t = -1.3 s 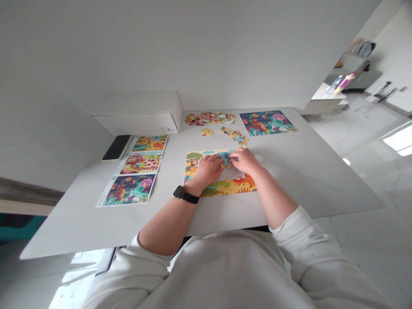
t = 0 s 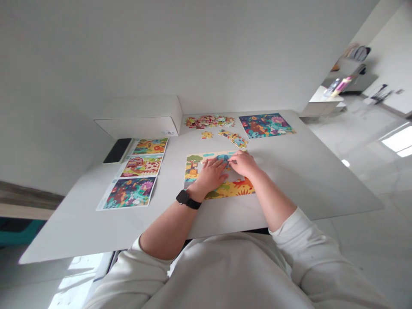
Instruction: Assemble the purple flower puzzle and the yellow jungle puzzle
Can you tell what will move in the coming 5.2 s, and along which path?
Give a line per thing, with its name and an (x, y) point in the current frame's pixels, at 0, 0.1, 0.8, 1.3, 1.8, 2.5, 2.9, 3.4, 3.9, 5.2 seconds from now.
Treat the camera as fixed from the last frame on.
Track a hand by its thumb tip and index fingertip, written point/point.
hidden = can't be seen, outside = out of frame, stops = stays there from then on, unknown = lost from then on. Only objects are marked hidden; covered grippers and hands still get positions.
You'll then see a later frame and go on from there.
light blue and green puzzle piece: hidden hidden hidden (244, 142) (243, 139) (223, 158) (220, 156) (223, 153) (231, 148) (235, 159)
left hand: (225, 175)/(228, 165) (226, 175)/(229, 164) (212, 169)/(222, 161) (220, 165)/(221, 159) (219, 167)/(220, 158) (222, 164)/(221, 161) (218, 153)/(214, 159) (220, 155)/(217, 162) (211, 148)/(213, 161) (227, 175)/(233, 172)
right hand: (229, 163)/(227, 162) (229, 162)/(227, 162) (232, 159)/(228, 158) (241, 142)/(240, 139) (240, 143)/(241, 140) (221, 161)/(223, 156) (223, 158)/(225, 158) (226, 153)/(230, 157) (234, 145)/(238, 148) (237, 160)/(237, 156)

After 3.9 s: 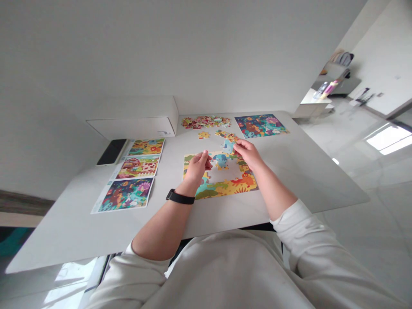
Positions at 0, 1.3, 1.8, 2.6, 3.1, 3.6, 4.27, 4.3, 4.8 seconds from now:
light blue and green puzzle piece: (229, 147) (231, 158) stops
left hand: (209, 147)/(210, 160) (225, 174)/(231, 171) (225, 174)/(230, 171) (226, 177)/(231, 170) (228, 178)/(232, 168) (233, 178)/(235, 170) (231, 178)/(233, 172) (231, 178)/(233, 172) (224, 168)/(226, 168)
right hand: (231, 144)/(234, 148) (233, 159)/(233, 156) (234, 160)/(233, 158) (234, 161)/(235, 158) (235, 162)/(235, 157) (237, 166)/(233, 158) (238, 146)/(240, 142) (238, 146)/(240, 142) (243, 144)/(244, 142)

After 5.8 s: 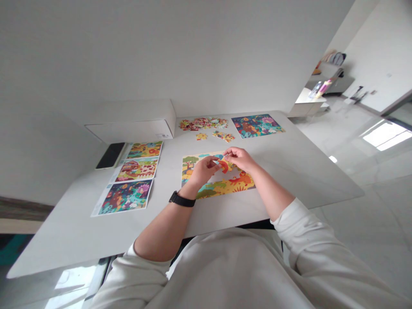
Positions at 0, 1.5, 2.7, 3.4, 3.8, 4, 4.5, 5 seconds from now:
orange lion puzzle piece: (223, 166) (234, 173) (233, 173) stops
left hand: (222, 166)/(220, 162) (223, 172)/(225, 171) (229, 186)/(235, 181) (230, 186)/(235, 180) (231, 186)/(235, 180) (230, 186)/(235, 180) (230, 187)/(234, 180) (232, 193)/(236, 179)
right hand: (222, 159)/(223, 156) (234, 172)/(234, 169) (235, 170)/(233, 170) (240, 171)/(239, 164) (240, 172)/(239, 163) (238, 171)/(238, 163) (239, 172)/(238, 161) (240, 174)/(238, 163)

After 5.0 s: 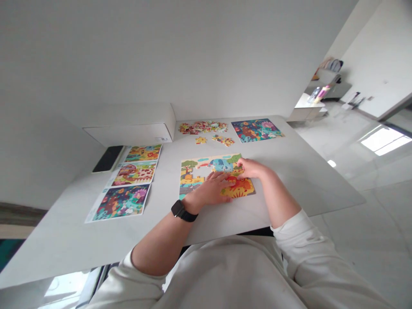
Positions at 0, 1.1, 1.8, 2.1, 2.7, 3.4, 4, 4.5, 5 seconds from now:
yellow puzzle piece: (201, 140) (201, 140) (201, 141) (201, 140) (210, 145) (217, 169) (220, 175) stops
left hand: (231, 199)/(235, 185) (158, 145)/(179, 165) (158, 146)/(176, 162) (160, 145)/(177, 161) (176, 145)/(184, 159) (215, 163)/(213, 161) (219, 177)/(215, 176) (217, 178)/(212, 182) (217, 178)/(212, 182)
right hand: (239, 179)/(238, 168) (218, 146)/(217, 143) (204, 146)/(203, 140) (205, 147)/(204, 139) (213, 149)/(217, 142) (221, 171)/(221, 166) (220, 168)/(219, 166) (219, 173)/(217, 169) (221, 173)/(216, 168)

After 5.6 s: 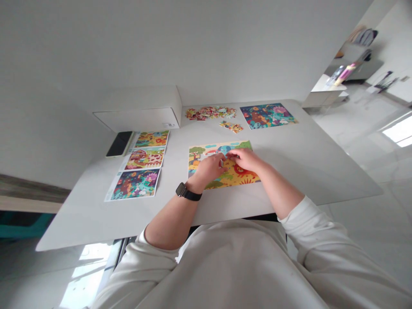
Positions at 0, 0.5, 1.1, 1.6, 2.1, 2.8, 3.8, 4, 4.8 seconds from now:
yellow multicolored patterned puzzle piece: (237, 128) (237, 128) (237, 128) (237, 128) (237, 128) (237, 128) (235, 129) (235, 128) (226, 144)
left hand: (225, 169)/(225, 164) (226, 170)/(225, 166) (225, 169)/(226, 164) (226, 170)/(232, 169) (227, 174)/(230, 173) (227, 174)/(229, 174) (193, 132)/(206, 146) (189, 130)/(204, 143) (205, 135)/(202, 141)
right hand: (232, 160)/(224, 158) (234, 161)/(233, 160) (233, 162)/(234, 161) (235, 165)/(235, 164) (236, 169)/(236, 166) (235, 172)/(237, 167) (235, 130)/(235, 129) (236, 130)/(238, 127) (226, 141)/(231, 143)

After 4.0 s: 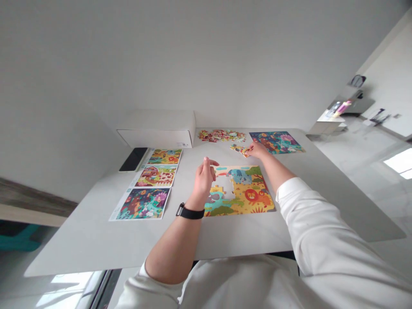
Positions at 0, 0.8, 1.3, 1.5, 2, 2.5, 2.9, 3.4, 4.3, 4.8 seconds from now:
yellow multicolored patterned puzzle piece: (246, 152) (240, 169) (233, 174) (232, 174) (234, 176) (233, 174) (221, 170) (225, 180) stops
left hand: (207, 155)/(219, 167) (221, 160)/(217, 164) (231, 172)/(228, 168) (232, 174)/(228, 170) (230, 173)/(228, 172) (229, 173)/(226, 169) (216, 167)/(213, 163) (222, 176)/(220, 174) stops
right hand: (246, 153)/(248, 150) (240, 166)/(244, 167) (234, 178)/(236, 177) (234, 179)/(236, 178) (235, 178)/(236, 177) (236, 175)/(238, 174) (239, 171)/(239, 170) (238, 174)/(237, 173) (236, 185)/(230, 181) (235, 185)/(231, 179)

